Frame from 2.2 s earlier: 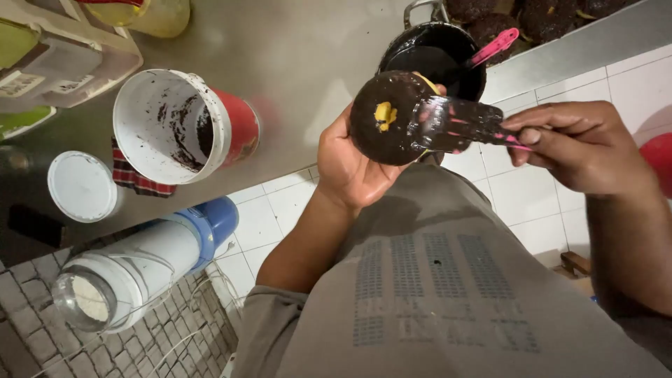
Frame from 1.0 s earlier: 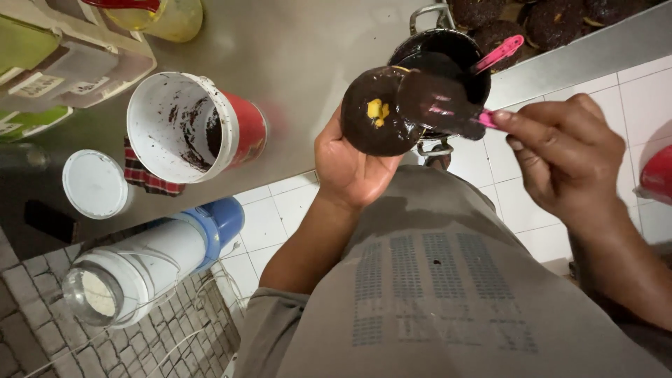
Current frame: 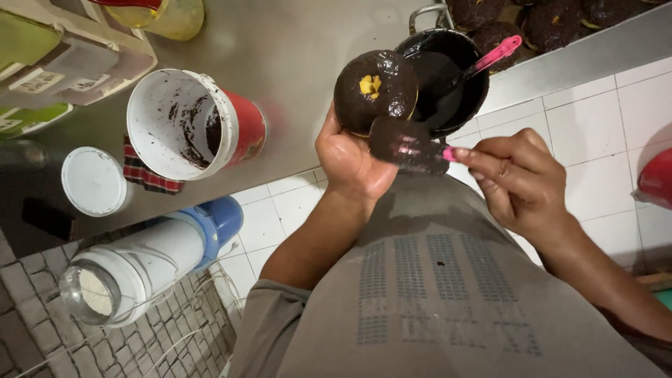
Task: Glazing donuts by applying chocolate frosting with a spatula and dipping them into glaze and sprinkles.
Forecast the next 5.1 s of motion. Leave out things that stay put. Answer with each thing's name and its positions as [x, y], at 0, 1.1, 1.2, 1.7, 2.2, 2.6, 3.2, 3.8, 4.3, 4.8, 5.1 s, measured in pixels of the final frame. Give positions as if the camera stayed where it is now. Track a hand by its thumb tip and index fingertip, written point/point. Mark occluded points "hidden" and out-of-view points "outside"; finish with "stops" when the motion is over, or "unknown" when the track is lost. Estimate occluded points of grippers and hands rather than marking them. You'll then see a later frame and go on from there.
chocolate-frosted donut: [375, 92] [391, 109] [391, 111] [390, 114] [390, 111] [388, 112] [390, 111] [311, 111] [313, 134] [264, 175] [225, 194]
pink spatula with ring-ended handle: [445, 153] [500, 109] [493, 119] [483, 101] [492, 95] [485, 98] [483, 103] [467, 81] [451, 76] stops
left hand: [342, 94]/[372, 70] [347, 104]/[377, 69] [348, 104]/[379, 68] [346, 106]/[378, 75] [345, 104]/[376, 73] [344, 104]/[375, 75] [347, 104]/[377, 72] [278, 121]/[287, 98] [278, 143]/[284, 108] [238, 183]/[251, 163] [209, 216]/[211, 199]
right hand: [475, 162]/[460, 154] [578, 138]/[513, 115] [567, 135]/[503, 126] [559, 121]/[492, 106] [582, 112]/[507, 94] [555, 118]/[492, 99] [552, 121]/[492, 109] [499, 83]/[471, 74] [358, 95]/[313, 108] [256, 138]/[255, 139] [240, 99]/[251, 91]

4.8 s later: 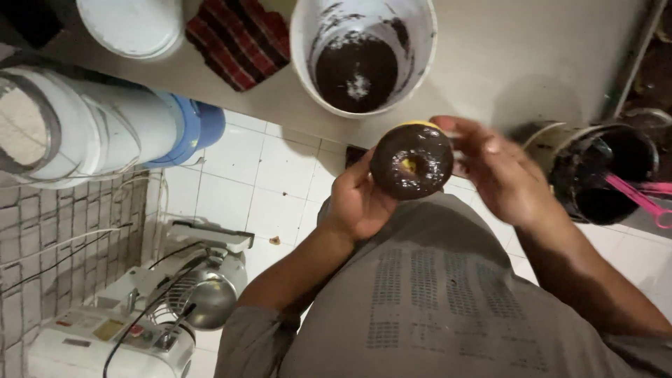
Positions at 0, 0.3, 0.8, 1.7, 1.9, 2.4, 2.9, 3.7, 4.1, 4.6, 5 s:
chocolate-frosted donut: [412, 161] [322, 140] [262, 70] [307, 27] [302, 41] [308, 72] [319, 69] [419, 50] [420, 51] [424, 54] [425, 57]
red and white sprinkle bucket: [362, 50] [362, 50] [462, 33] [443, 60] [444, 43] [443, 67] stops
left hand: [374, 150]/[404, 139] [287, 152]/[301, 135] [235, 89]/[243, 59] [274, 31]/[288, 8] [270, 47]/[282, 20] [274, 76]/[289, 59] [279, 74]/[296, 54] [358, 20]/[409, 11] [360, 22]/[409, 13] [363, 26]/[412, 16] [366, 23]/[416, 16]
right hand: [488, 140]/[438, 124] [462, 75]/[486, 79] [530, 52]/[524, 27] [496, 71]/[506, 45] [514, 35]/[516, 17] [386, 102]/[395, 104] [408, 120]/[398, 115] [473, 42]/[469, 50] [476, 38]/[453, 55] [483, 29]/[456, 38] [481, 21]/[450, 12]

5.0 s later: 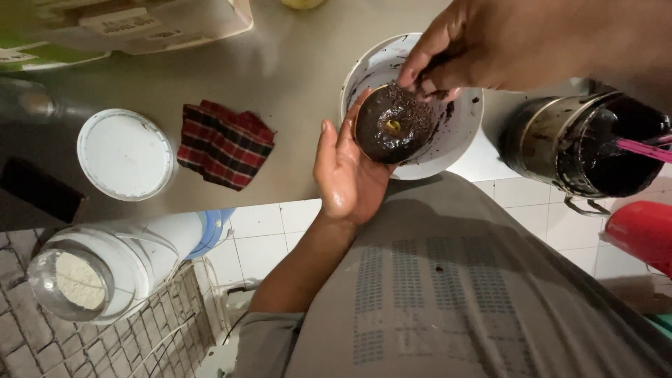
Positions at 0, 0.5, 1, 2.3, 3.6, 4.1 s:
chocolate-frosted donut: [394, 124] [392, 127] [392, 130] [366, 119] [376, 119] [380, 121]
left hand: [329, 119]/[371, 90] [325, 122]/[369, 93] [326, 123]/[374, 96] [294, 133]/[335, 89] [303, 125]/[349, 87] [308, 125]/[358, 86]
right hand: [432, 89]/[401, 87] [435, 96]/[412, 97] [433, 88]/[400, 90] [420, 114]/[402, 123] [431, 121]/[405, 114] [424, 99]/[389, 97]

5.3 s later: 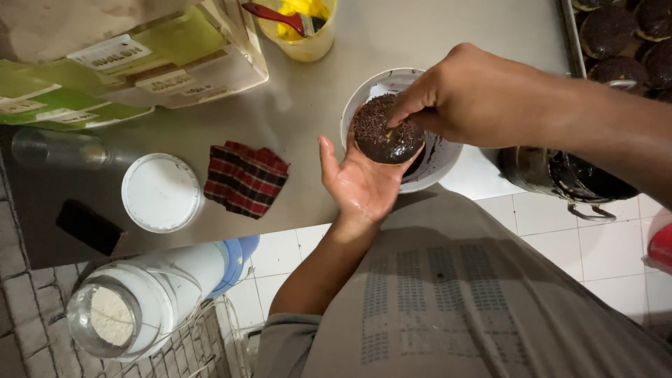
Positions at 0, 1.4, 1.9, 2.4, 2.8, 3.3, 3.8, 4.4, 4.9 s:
chocolate-frosted donut: [388, 129] [387, 131] [369, 130] [358, 130] [359, 126] [376, 120] [374, 123] [359, 119] [368, 114]
left hand: [321, 135]/[366, 102] [320, 139]/[363, 105] [297, 150]/[335, 104] [289, 149]/[326, 106] [294, 145]/[325, 109] [314, 132]/[356, 98] [311, 138]/[357, 107] [294, 141]/[327, 103] [302, 139]/[338, 102]
right hand: [413, 126]/[387, 123] [445, 116]/[397, 112] [417, 135]/[417, 140] [378, 162]/[378, 162] [402, 156]/[400, 153] [418, 116]/[395, 110] [421, 112]/[406, 108] [383, 168]/[385, 161] [392, 167]/[388, 164]

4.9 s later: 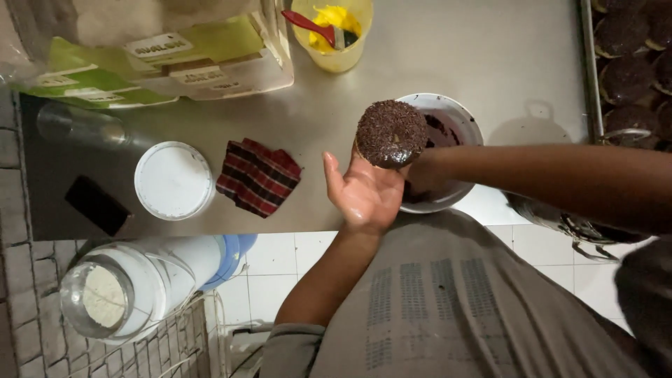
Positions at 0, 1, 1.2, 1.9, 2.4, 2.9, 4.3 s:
chocolate-frosted donut: [392, 134] [399, 141] [402, 140] [399, 140] [388, 138] [380, 135] [409, 141]
left hand: [325, 150]/[364, 119] [339, 149]/[383, 123] [340, 148]/[374, 122] [338, 148]/[383, 122] [316, 153]/[361, 115] [311, 151]/[353, 113] [346, 143]/[391, 122]
right hand: [404, 186]/[401, 183] [432, 144]/[413, 141] [426, 152]/[407, 149] [421, 149]/[405, 145] [416, 176]/[417, 175] [419, 172]/[422, 173] [442, 144]/[432, 144]

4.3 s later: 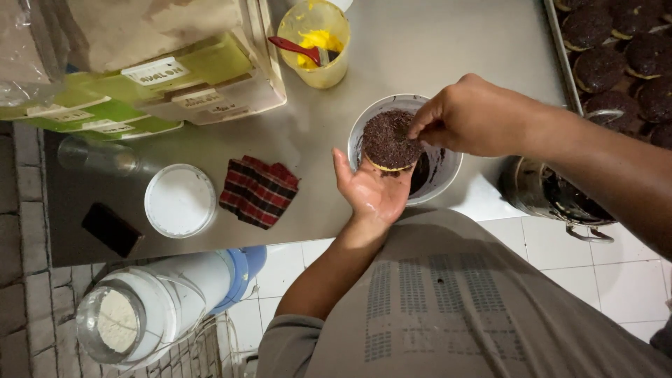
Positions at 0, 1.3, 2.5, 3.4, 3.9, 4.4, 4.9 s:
chocolate-frosted donut: [393, 141] [393, 138] [402, 146] [384, 141] [406, 140] [453, 105] [459, 117]
left hand: [333, 148]/[376, 125] [330, 148]/[367, 119] [343, 132]/[386, 113] [318, 149]/[357, 128] [338, 131]/[377, 108] [367, 114]/[398, 90] [395, 133]/[385, 92]
right hand: [419, 137]/[410, 138] [431, 148]/[416, 95] [370, 183]/[362, 121] [430, 131]/[417, 110] [413, 186]/[406, 109] [457, 145]/[460, 91] [468, 152]/[460, 91]

